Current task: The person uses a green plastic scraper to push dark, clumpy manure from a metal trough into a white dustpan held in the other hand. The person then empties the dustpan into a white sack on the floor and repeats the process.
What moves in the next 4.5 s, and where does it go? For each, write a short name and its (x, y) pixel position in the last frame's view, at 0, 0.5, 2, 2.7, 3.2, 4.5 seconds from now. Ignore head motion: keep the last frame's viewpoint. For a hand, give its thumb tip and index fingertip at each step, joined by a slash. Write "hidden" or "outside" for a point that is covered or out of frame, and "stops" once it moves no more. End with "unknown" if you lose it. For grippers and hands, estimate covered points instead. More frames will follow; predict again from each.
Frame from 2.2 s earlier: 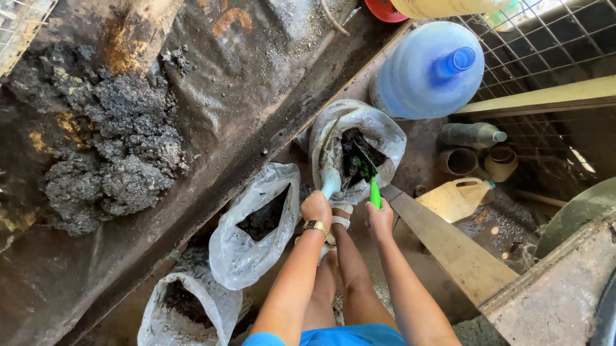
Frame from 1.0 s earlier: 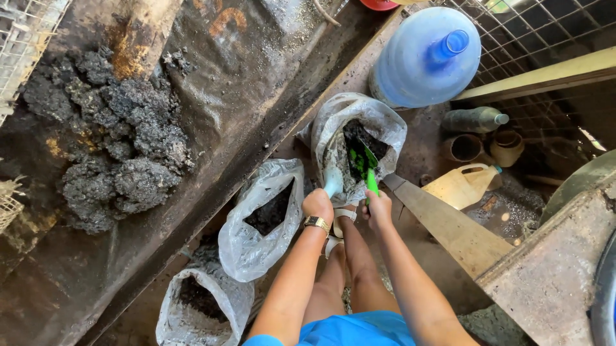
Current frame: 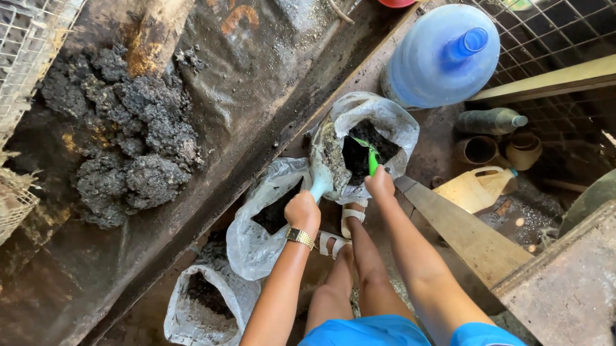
dirty white dustpan: (327, 160) (334, 158) (216, 262) (205, 256) (190, 233) (200, 225)
green plastic scraper: (371, 153) (386, 166) (246, 193) (219, 151) (133, 69) (97, 100)
left hand: (311, 206)/(308, 205) (317, 206)/(314, 204) (257, 306)/(257, 295) (257, 284)/(258, 274) (241, 265)/(245, 256) (250, 256)/(252, 252)
right hand: (369, 177)/(376, 171) (384, 196)/(393, 189) (302, 225)/(294, 217) (257, 157)/(265, 151) (175, 86)/(177, 85) (144, 120)/(149, 111)

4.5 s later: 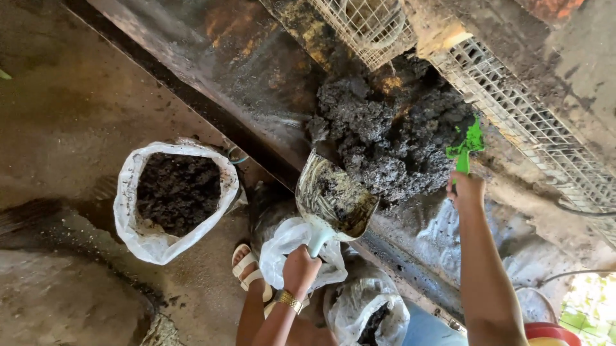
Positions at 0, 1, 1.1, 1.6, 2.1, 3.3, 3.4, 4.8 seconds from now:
dirty white dustpan: (334, 200) (334, 203) (334, 200) (334, 200) (334, 202) (333, 199) (332, 199) (343, 212)
green plastic scraper: (467, 144) (472, 150) (471, 137) (413, 129) (463, 140) (406, 92) (402, 99) (401, 215)
dark clumpy manure: (385, 146) (385, 146) (385, 146) (380, 148) (384, 148) (377, 145) (374, 145) (373, 161)
left hand: (314, 260)/(314, 258) (312, 263)/(313, 256) (312, 259)/(312, 255) (317, 261)/(313, 255) (316, 262)/(311, 257) (312, 260)/(311, 255) (312, 260)/(311, 256) (325, 267)/(318, 263)
right hand: (449, 175)/(453, 177) (462, 191)/(468, 185) (466, 181)/(471, 171) (417, 172)/(426, 160) (455, 172)/(468, 165) (410, 135)/(414, 131) (409, 141)/(414, 136) (415, 263)/(423, 240)

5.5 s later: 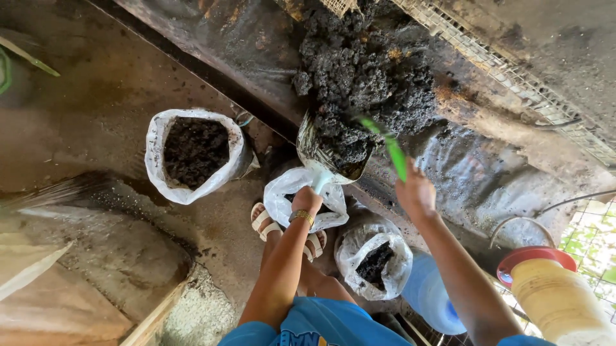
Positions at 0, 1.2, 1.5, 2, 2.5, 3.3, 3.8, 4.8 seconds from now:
dirty white dustpan: (332, 154) (331, 154) (332, 154) (331, 152) (332, 153) (329, 154) (345, 154) (320, 162)
green plastic scraper: (382, 136) (374, 157) (359, 118) (365, 145) (375, 131) (368, 148) (393, 155) (381, 157)
dark clumpy manure: (348, 123) (349, 130) (344, 135) (344, 135) (343, 135) (337, 140) (356, 147) (330, 160)
left hand: (317, 196)/(313, 195) (315, 199)/(311, 197) (315, 199)/(310, 198) (317, 199)/(312, 199) (314, 199)/(312, 199) (319, 200)/(311, 198) (326, 212)/(321, 203) (314, 238)/(308, 223)
right hand: (398, 181)/(409, 160) (385, 197)/(395, 177) (376, 154)/(380, 132) (394, 181)/(392, 160) (381, 168)/(389, 147) (377, 187)/(385, 166) (399, 206)/(413, 182) (402, 215)/(413, 185)

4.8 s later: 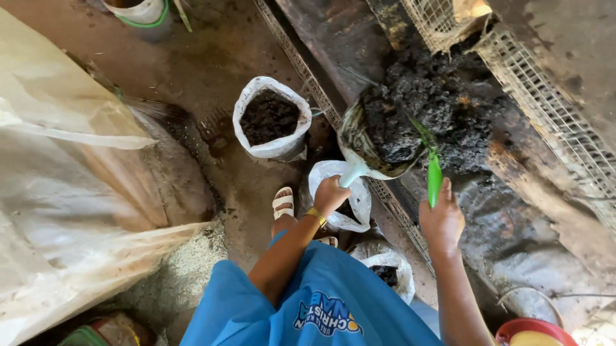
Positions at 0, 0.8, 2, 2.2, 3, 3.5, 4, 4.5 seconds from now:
dirty white dustpan: (378, 137) (276, 125) (270, 126) (268, 127) (269, 135) (263, 128) (281, 127) (303, 123)
green plastic scraper: (429, 149) (304, 110) (287, 105) (288, 101) (280, 100) (277, 103) (338, 120) (420, 198)
dark clumpy manure: (393, 127) (281, 118) (265, 107) (262, 104) (267, 113) stops
left hand: (348, 195)/(346, 187) (280, 175)/(278, 175) (281, 152)/(280, 155) (280, 158)/(275, 162) (273, 167)/(272, 172) (269, 158)/(269, 160) (285, 165)/(282, 166) (295, 167)/(290, 167)
right hand: (429, 202)/(447, 180) (322, 137)/(325, 120) (307, 116)/(304, 106) (307, 113)/(306, 102) (292, 106)/(290, 100) (293, 113)/(293, 106) (354, 155)/(354, 160) (413, 233)/(407, 233)

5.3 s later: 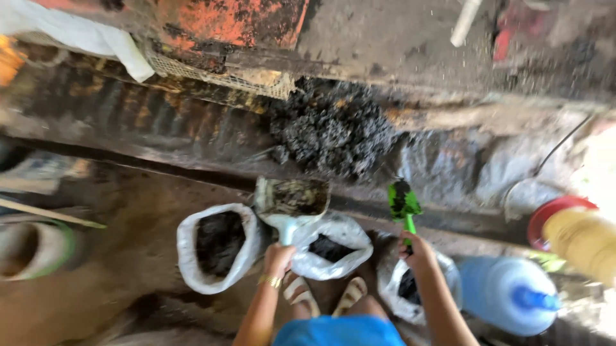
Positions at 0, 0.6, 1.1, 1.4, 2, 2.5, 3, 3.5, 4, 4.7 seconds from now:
dirty white dustpan: (292, 202) (283, 193) stops
green plastic scraper: (404, 205) (419, 109) (404, 97) (396, 93) (380, 89) (363, 94) (350, 82) (344, 82) (320, 98) (389, 94)
left hand: (295, 251)/(293, 255) (290, 248)/(289, 248) (292, 240)/(293, 240) (288, 243)/(292, 242) stops
right hand: (399, 231)/(401, 234) (423, 132)/(424, 135) (415, 116)/(421, 116) (405, 112)/(412, 112) (390, 105)/(393, 105) (379, 114)/(381, 116) (354, 91)/(360, 91) (354, 94)/(361, 95) (339, 119)/(340, 116) (396, 118)/(403, 116)

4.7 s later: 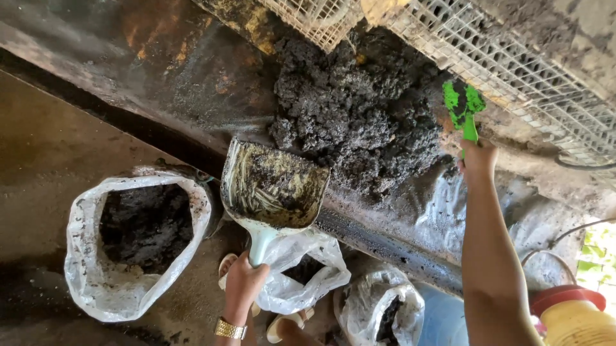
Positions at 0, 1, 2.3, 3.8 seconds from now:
green plastic scraper: (463, 107) (427, 109) (460, 131) (510, 167)
left hand: (263, 269)/(262, 268) (263, 269)/(265, 264) (264, 279)/(262, 281) (265, 278)/(261, 281)
right hand: (459, 144)/(466, 143) (447, 142)/(447, 146) (470, 173)/(471, 176) (500, 182)/(511, 178)

